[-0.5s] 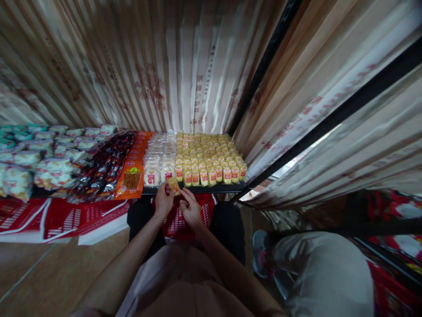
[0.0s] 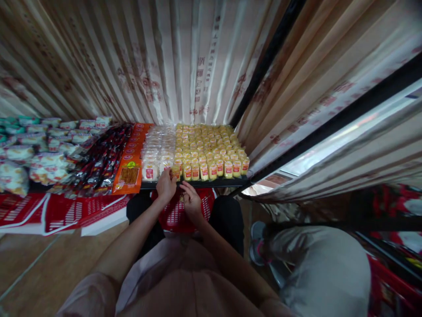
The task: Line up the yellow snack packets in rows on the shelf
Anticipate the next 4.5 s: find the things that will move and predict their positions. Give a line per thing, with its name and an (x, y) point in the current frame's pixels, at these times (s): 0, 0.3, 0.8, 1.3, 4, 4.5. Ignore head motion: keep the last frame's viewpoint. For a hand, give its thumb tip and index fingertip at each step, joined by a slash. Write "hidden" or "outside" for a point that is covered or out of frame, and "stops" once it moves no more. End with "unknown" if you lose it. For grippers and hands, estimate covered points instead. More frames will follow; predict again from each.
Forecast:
right hand: (186, 195)/(179, 186) (184, 191)/(178, 182) (189, 188)/(183, 178) (188, 185)/(185, 174) unknown

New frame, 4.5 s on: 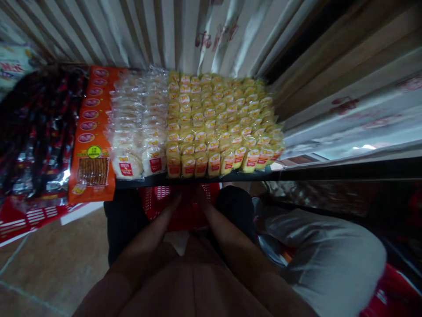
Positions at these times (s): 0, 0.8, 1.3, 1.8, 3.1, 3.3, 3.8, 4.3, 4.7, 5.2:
yellow snack packet: hidden hidden (188, 205) (195, 206) (223, 195) (234, 190) (249, 174) (243, 166) (243, 162) (244, 162)
left hand: (185, 188)/(188, 186) (182, 202)/(182, 195) (184, 208)/(181, 201) (192, 218)/(186, 201) (217, 204)/(214, 193) (225, 199)/(223, 193) (229, 190)/(236, 177) (230, 189)/(239, 174) (227, 193)/(236, 181) (215, 201)/(225, 192)

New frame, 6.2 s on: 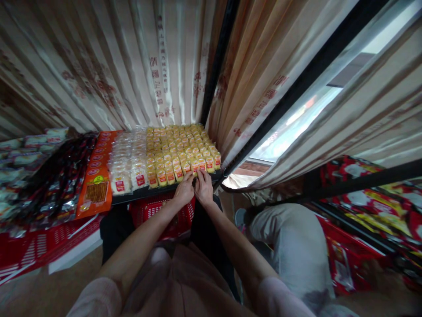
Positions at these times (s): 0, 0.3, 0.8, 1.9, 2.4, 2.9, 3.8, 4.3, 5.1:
yellow snack packet: hidden hidden hidden hidden hidden hidden (163, 206) (168, 197) (187, 178)
left hand: (190, 186)/(197, 176) (192, 187)/(199, 175) (192, 191)/(200, 181) (172, 213)/(172, 216) (171, 218)/(173, 217) (171, 211)/(172, 213) (165, 213)/(165, 208) (169, 204)/(167, 198) (184, 185)/(184, 180)
right hand: (199, 180)/(196, 169) (199, 181)/(196, 170) (207, 180)/(205, 170) unknown

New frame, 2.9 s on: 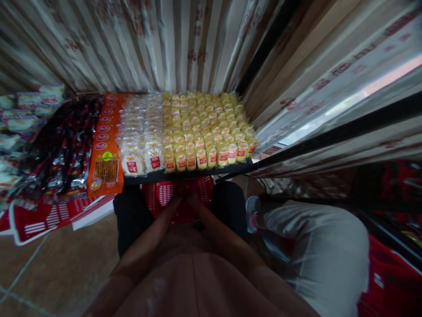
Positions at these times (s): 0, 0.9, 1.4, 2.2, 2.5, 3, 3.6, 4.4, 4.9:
yellow snack packet: hidden (181, 199) (189, 193) (216, 171) (217, 169) (217, 165) (217, 156) stops
left hand: (186, 195)/(186, 196) (185, 206)/(183, 198) (189, 196)/(186, 188) (207, 175)/(207, 168) (211, 170)/(209, 164) (210, 168)/(208, 163) (210, 166)/(210, 163) stops

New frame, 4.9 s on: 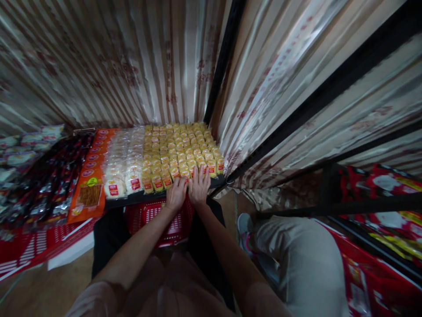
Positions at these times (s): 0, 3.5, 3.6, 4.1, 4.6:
yellow snack packet: hidden (154, 213) (152, 213) (144, 210) (135, 206)
left hand: (186, 184)/(186, 179) (152, 220)/(153, 216) (150, 219)/(151, 215) (142, 216)/(141, 208) (129, 203)/(128, 198)
right hand: (190, 180)/(194, 168) (158, 202)/(155, 211) (156, 201)/(153, 209) (147, 203)/(150, 206) (140, 209)/(139, 215)

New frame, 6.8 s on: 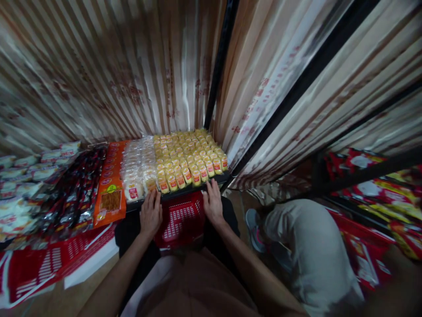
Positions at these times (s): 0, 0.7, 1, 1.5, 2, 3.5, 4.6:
left hand: (159, 207)/(160, 194) (187, 205)/(191, 196) (193, 199)/(197, 190) (193, 196)/(197, 187) (196, 191)/(200, 183) (213, 192)/(219, 182) (221, 184)/(224, 172)
right hand: (204, 194)/(204, 182) (197, 185)/(196, 175) (199, 186)/(196, 178) (205, 183)/(203, 176) (207, 184)/(203, 178) (224, 175)/(227, 165) (225, 169)/(227, 160)

